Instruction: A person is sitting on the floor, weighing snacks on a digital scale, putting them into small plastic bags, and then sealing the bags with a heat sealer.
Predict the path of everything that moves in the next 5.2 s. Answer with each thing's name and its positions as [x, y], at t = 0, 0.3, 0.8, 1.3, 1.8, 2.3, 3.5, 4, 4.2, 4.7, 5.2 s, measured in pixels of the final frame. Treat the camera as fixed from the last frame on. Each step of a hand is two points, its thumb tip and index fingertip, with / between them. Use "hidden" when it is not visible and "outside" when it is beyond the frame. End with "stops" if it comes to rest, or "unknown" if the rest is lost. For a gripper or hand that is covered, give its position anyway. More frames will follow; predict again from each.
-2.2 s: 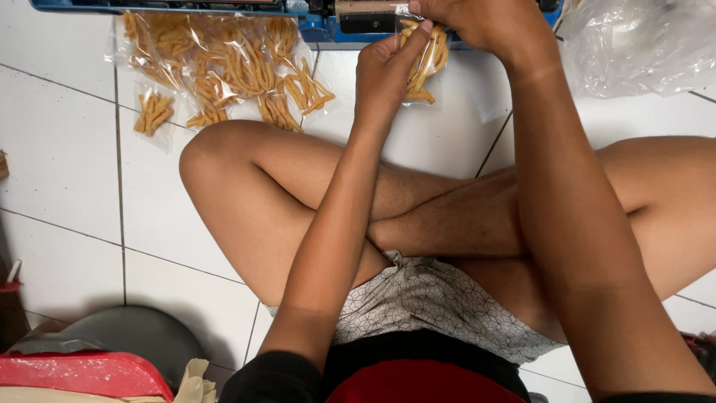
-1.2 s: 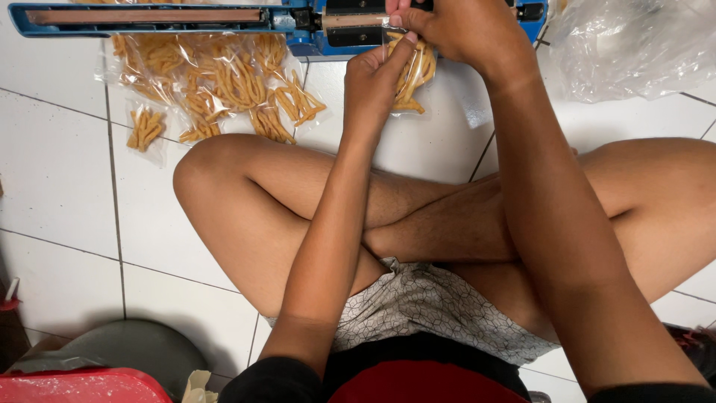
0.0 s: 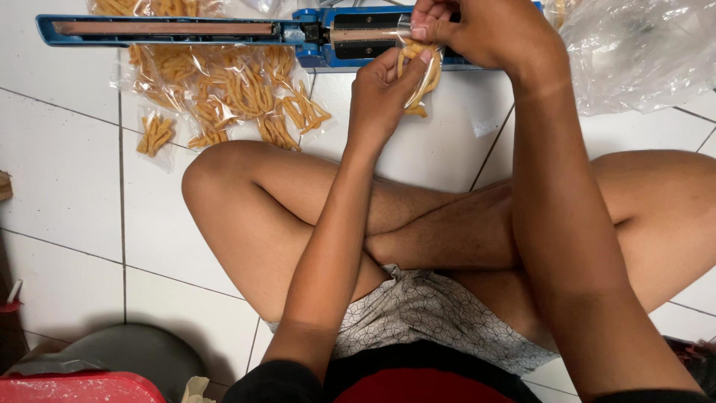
small filled snack packet: [418, 72] [420, 66] [418, 66] [423, 64] [407, 70] [387, 60] [231, 93] hidden hidden hidden hidden
large plastic bag of snack sticks: [632, 54] [632, 54] [632, 54] [632, 54] [632, 54] [632, 54] [632, 54] [632, 54] [632, 54] outside outside
left hand: [427, 54]/[429, 65] [431, 59]/[427, 68] [428, 54]/[430, 64] [429, 48]/[436, 57] [410, 53]/[417, 55] [391, 34]/[392, 32] [228, 81]/[196, 82] [381, 51]/[392, 35] [481, 69]/[501, 64] [610, 64]/[624, 12] [592, 61]/[604, 16]

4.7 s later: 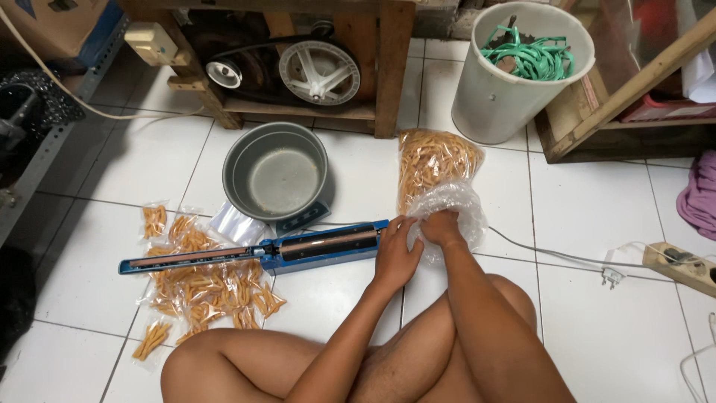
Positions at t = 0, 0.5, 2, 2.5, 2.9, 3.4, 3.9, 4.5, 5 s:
handful of yellow snack sticks: hidden hidden hidden hidden [420, 214] [421, 213] [433, 217] [323, 196] [279, 196]
left hand: [419, 241]/[415, 220] [414, 242]/[412, 223] [416, 236]/[413, 215] [421, 236]/[418, 215] [409, 233]/[406, 205] [399, 220]/[398, 189] [398, 220]/[402, 212] [277, 249]/[282, 236] [277, 237]/[270, 215]
right hand: [420, 221]/[431, 221] [416, 226]/[434, 225] [424, 222]/[430, 226] [418, 223]/[424, 226] [414, 219]/[417, 216] [420, 213]/[422, 205] [428, 202]/[429, 213] [305, 185]/[305, 193] [257, 191]/[261, 193]

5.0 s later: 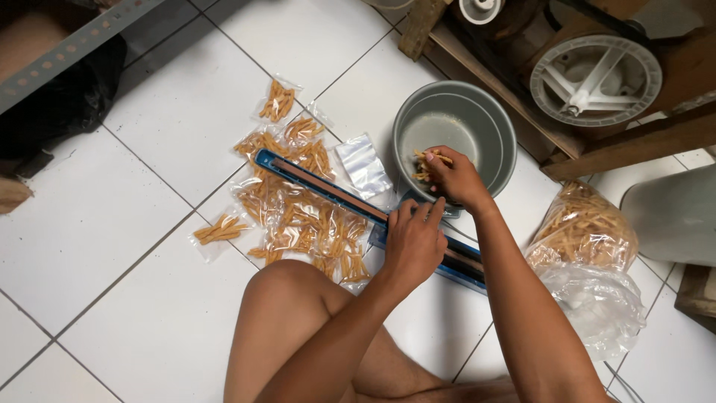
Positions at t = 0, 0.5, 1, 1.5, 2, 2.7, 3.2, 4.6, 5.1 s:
small clear plastic bag: hidden hidden hidden hidden hidden hidden [354, 164] [476, 258] [473, 283]
few yellow snack sticks: hidden [450, 160] [453, 170] [558, 271] [545, 285] stops
left hand: [438, 231]/[443, 202] [443, 236]/[446, 213] [444, 234]/[448, 219] [467, 266]/[478, 257] [476, 304]/[486, 298] [423, 264]/[428, 256] [368, 227]/[373, 222] [459, 284]/[474, 264] [464, 284]/[462, 283]
right hand: [425, 155]/[422, 157] [436, 163]/[433, 155] [443, 166]/[440, 160] [573, 290]/[567, 278] [562, 309]/[555, 309] [449, 259]/[442, 253] [365, 183]/[358, 169] [493, 271]/[493, 265] [477, 287]/[483, 277]

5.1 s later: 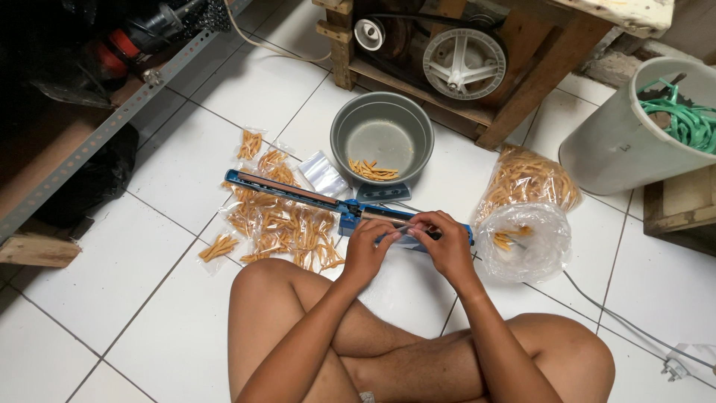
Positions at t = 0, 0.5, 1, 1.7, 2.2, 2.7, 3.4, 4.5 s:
small clear plastic bag: [405, 229] [405, 236] [402, 236] [407, 243] [408, 246] [394, 239] [396, 252] [338, 173]
left hand: [398, 232]/[398, 233] [401, 228]/[403, 229] [399, 231]/[401, 232] [405, 243]/[408, 236] [407, 243]/[413, 234] [376, 246]/[384, 234] [412, 270]/[410, 258] [355, 175]/[351, 174]
right hand: [409, 232]/[410, 222] [413, 227]/[410, 224] [413, 234]/[405, 230] [413, 237]/[407, 234] [407, 241]/[400, 239] [416, 237]/[410, 240] [399, 241]/[394, 247] [367, 173]/[369, 155]

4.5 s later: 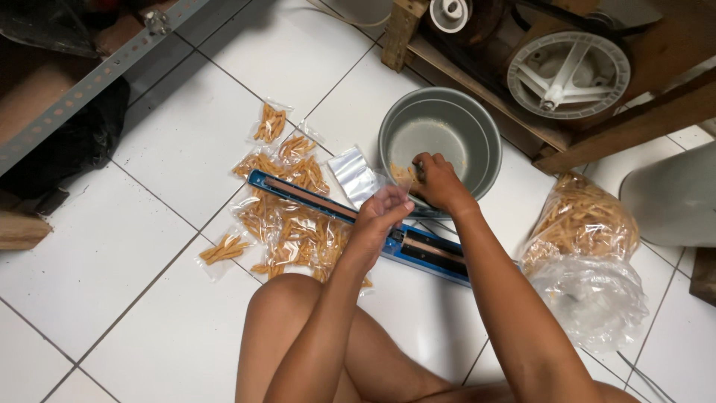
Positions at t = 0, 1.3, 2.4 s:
small clear plastic bag: [390, 195] [408, 189] [406, 194]
single yellow snack stick: hidden [441, 160] [403, 198]
left hand: [413, 203]/[406, 198] [432, 209]/[421, 195] [430, 209]/[420, 195]
right hand: [412, 185]/[416, 162] [441, 152]/[444, 145] [438, 156]/[434, 144]

